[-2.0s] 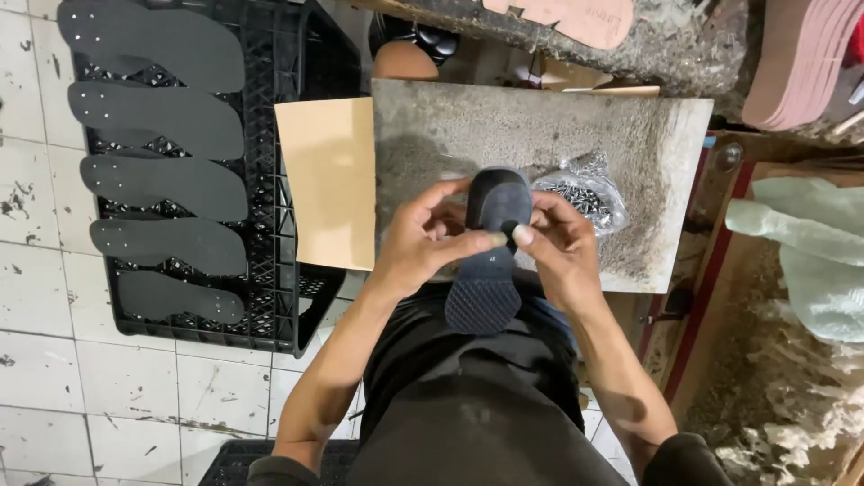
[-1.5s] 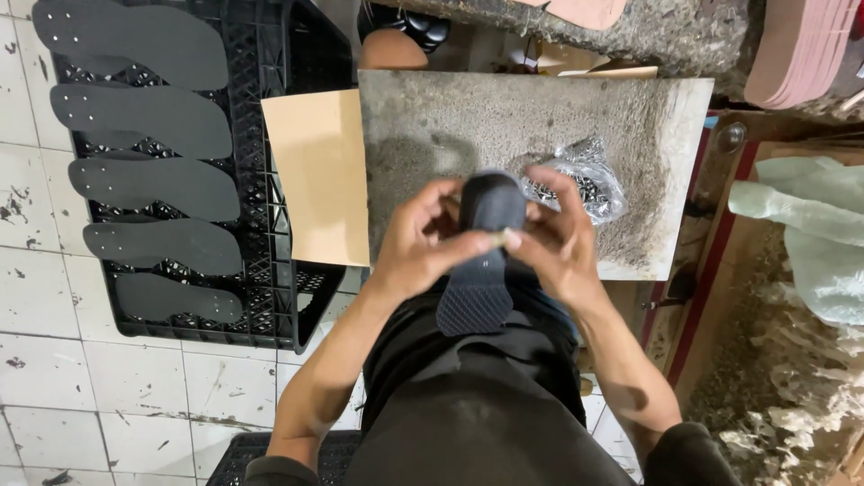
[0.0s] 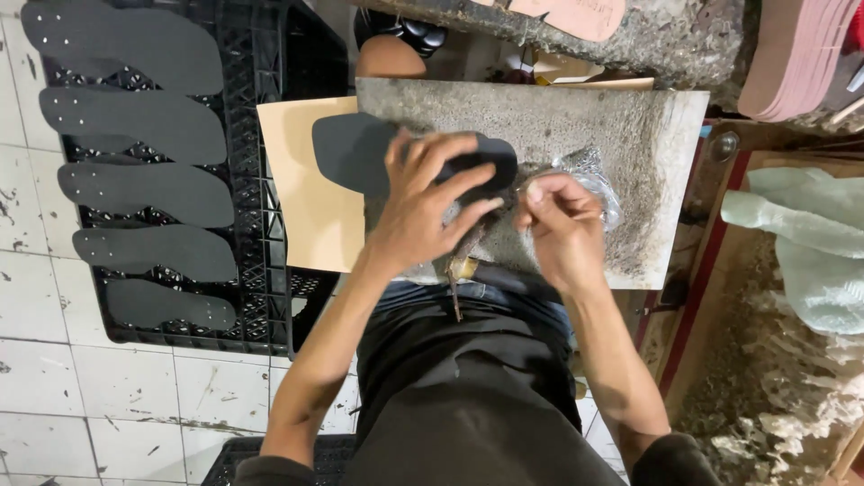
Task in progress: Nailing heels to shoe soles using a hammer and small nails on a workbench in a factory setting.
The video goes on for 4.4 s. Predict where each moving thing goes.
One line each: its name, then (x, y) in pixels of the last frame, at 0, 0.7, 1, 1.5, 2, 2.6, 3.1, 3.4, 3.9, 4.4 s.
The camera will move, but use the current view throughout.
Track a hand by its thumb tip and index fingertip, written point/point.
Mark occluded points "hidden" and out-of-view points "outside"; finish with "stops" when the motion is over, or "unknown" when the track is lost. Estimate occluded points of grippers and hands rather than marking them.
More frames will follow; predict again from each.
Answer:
black shoe sole with heel: (405, 157) (405, 153) (406, 152) (400, 154) (394, 149) (391, 158) (388, 167) (393, 162) (396, 162) (407, 161)
hammer with dark handle: (483, 273) (483, 273) (493, 274) (575, 220) (546, 195) (658, 304) (544, 202) (518, 200) (562, 240) (469, 282)
left hand: (492, 201)/(492, 179) (502, 155)/(494, 156) (507, 152)/(502, 152) (498, 148)/(493, 161) (492, 156)/(490, 159) (471, 195)/(465, 137) (468, 204)/(465, 149) (465, 195)/(466, 144) (465, 197)/(467, 143) (477, 188)/(497, 152)
right hand: (533, 189)/(530, 192) (472, 270)/(490, 245) (490, 289)/(496, 265) (541, 250)/(548, 224) (533, 231)/(545, 211) (532, 241)/(532, 231) (535, 232)/(543, 216) (512, 231)/(517, 202) (513, 228)/(520, 203) (484, 298)/(504, 279)

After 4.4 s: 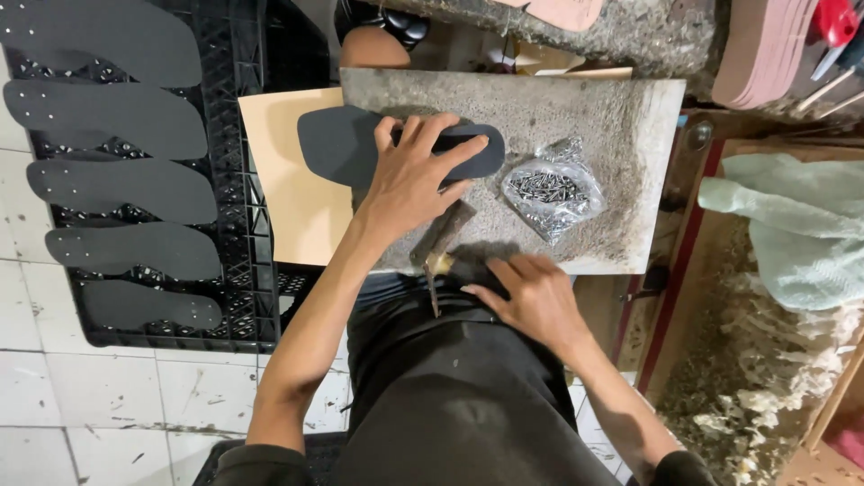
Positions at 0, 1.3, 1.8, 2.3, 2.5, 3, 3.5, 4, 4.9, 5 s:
hammer with dark handle: (459, 269) (465, 265) (465, 265) (465, 265) (465, 265) (493, 266) (556, 213) (543, 205) (578, 244) (531, 202)
left hand: (464, 175)/(483, 139) (462, 173)/(469, 158) (476, 176)/(479, 150) (524, 216)/(516, 200) (499, 205)/(498, 180) (502, 156)/(494, 156) (503, 161)/(496, 162) (501, 163)/(490, 169) (473, 184)/(475, 125) (473, 183)/(475, 128)
right hand: (473, 285)/(493, 266) (562, 164)/(566, 167) (571, 161)/(579, 154) (535, 193)/(545, 155) (533, 196)/(520, 169) (499, 290)/(501, 260) (542, 247)/(547, 222) (533, 236)/(540, 214) (588, 251)/(577, 261) (556, 245)/(542, 247)

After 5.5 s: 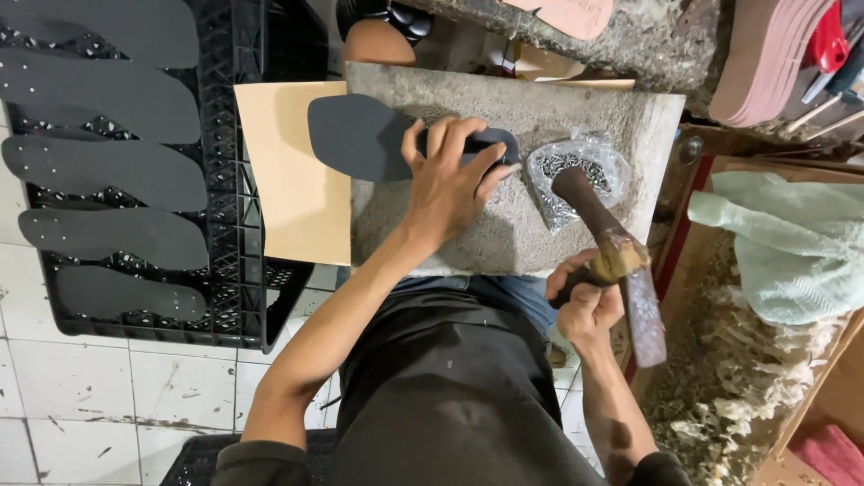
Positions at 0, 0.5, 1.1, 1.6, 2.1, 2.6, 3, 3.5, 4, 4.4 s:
black shoe sole with heel: (405, 143) (409, 144) (409, 141) (405, 139) (406, 143) (409, 149) (404, 146) (404, 155) (417, 146) (415, 161)
hammer with dark handle: (610, 261) (579, 253) (557, 225) (574, 244) (566, 233) (558, 217) (572, 223) (526, 216) (480, 266) (480, 264)
left hand: (508, 173)/(502, 154) (500, 167)/(500, 168) (496, 172)/(498, 173) (494, 172)/(494, 175) (498, 191)/(498, 153) (468, 190)/(485, 112) (462, 183)/(483, 107) (464, 184)/(483, 111) (481, 174)/(500, 171) (459, 177)/(471, 178)
right hand: (591, 288)/(573, 259) (555, 275)/(546, 257) (521, 261)/(527, 260) (537, 264)/(530, 263) (530, 236)/(562, 214) (539, 256)/(547, 233) (550, 267)/(539, 253) (507, 241)/(516, 219) (491, 278)/(507, 259) (572, 177)/(575, 178)

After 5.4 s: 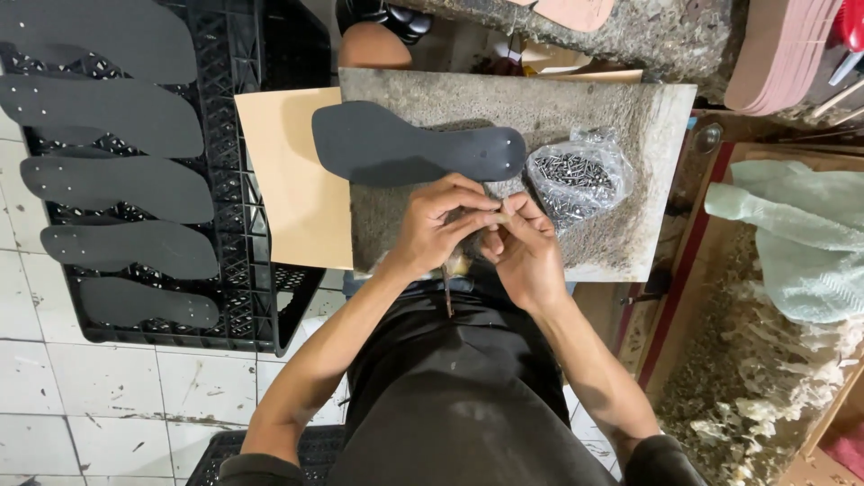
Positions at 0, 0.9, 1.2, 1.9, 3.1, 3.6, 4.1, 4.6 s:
black shoe sole with heel: (417, 150) (406, 146) (397, 147) (402, 150) (400, 156) (409, 150) stops
hammer with dark handle: (466, 269) (557, 229) (543, 202) (553, 186) (557, 227) (461, 274) (469, 277) (469, 277)
left hand: (495, 211)/(496, 202) (486, 142)/(482, 145) (479, 142)/(478, 144) (482, 182)/(465, 132) (445, 187)/(447, 138) (457, 175)/(482, 144) (461, 178)/(472, 152) (516, 244)/(517, 231)
right hand: (509, 206)/(503, 216) (533, 271)/(536, 251) (527, 228)/(548, 192) (546, 232)/(550, 196) (521, 238)/(527, 221) (478, 292)/(500, 273) (555, 179)/(561, 178) (531, 226)/(530, 237)

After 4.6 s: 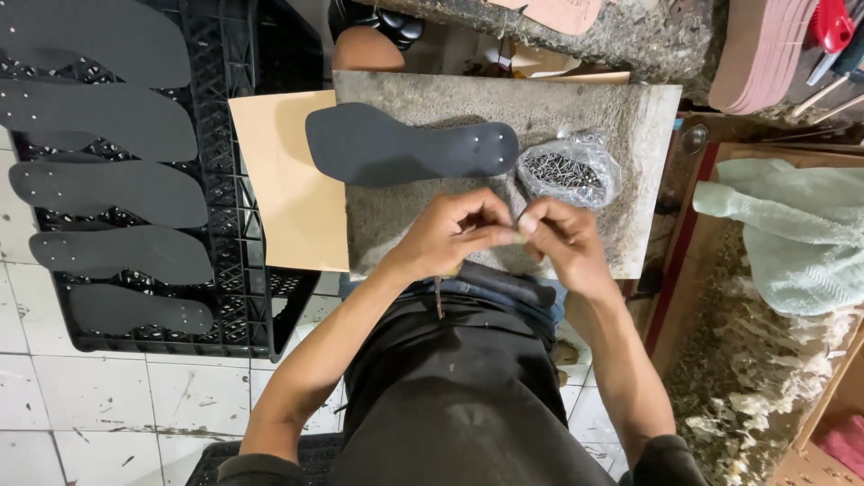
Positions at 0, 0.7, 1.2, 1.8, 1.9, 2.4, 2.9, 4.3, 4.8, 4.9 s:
black shoe sole with heel: (410, 149) (407, 146) (402, 148) (400, 150) (400, 148) (404, 150) (404, 157) (390, 167) (270, 245) (223, 271)
hammer with dark handle: (467, 275) (465, 270) (542, 250) (554, 230) (518, 207) (622, 266) (532, 229) (467, 246) (474, 253) (474, 253)
left hand: (513, 241)/(514, 228) (486, 163)/(479, 162) (484, 167)/(475, 169) (475, 176)/(466, 179) (480, 173)/(470, 177) (445, 183)/(451, 130) (446, 189)/(450, 135) (427, 191)/(376, 125) (204, 258)/(183, 262) (161, 287)/(142, 298)
right hand: (527, 224)/(526, 235) (467, 287)/(480, 267) (516, 275)/(526, 253) (520, 251)/(537, 226) (504, 238)/(516, 208) (559, 262)/(542, 266) (525, 249)/(518, 230) (457, 271)/(472, 241) (278, 291)/(270, 254) (247, 313)/(227, 268)

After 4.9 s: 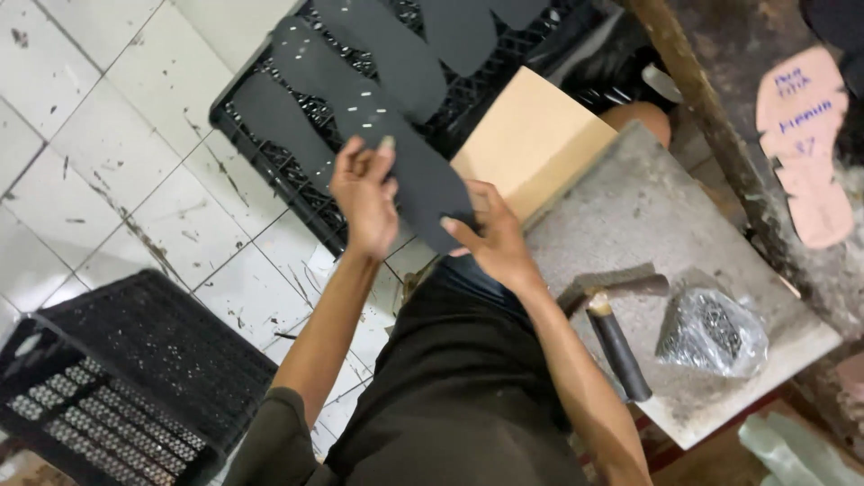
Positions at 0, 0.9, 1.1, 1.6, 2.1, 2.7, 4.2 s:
black shoe sole with heel: (408, 169) (296, 141) (299, 140) (286, 135) stops
left hand: (388, 144)/(362, 137) (274, 140)/(254, 140) (287, 142)/(269, 141) (362, 140)/(340, 121) (740, 230)/(766, 186) (706, 239)/(716, 227) (788, 307)/(764, 302)
right hand: (447, 221)/(459, 177) (316, 183)/(331, 152) (316, 183)/(329, 158) (442, 181)/(433, 168) (709, 251)/(739, 186) outside (808, 323)/(793, 289)

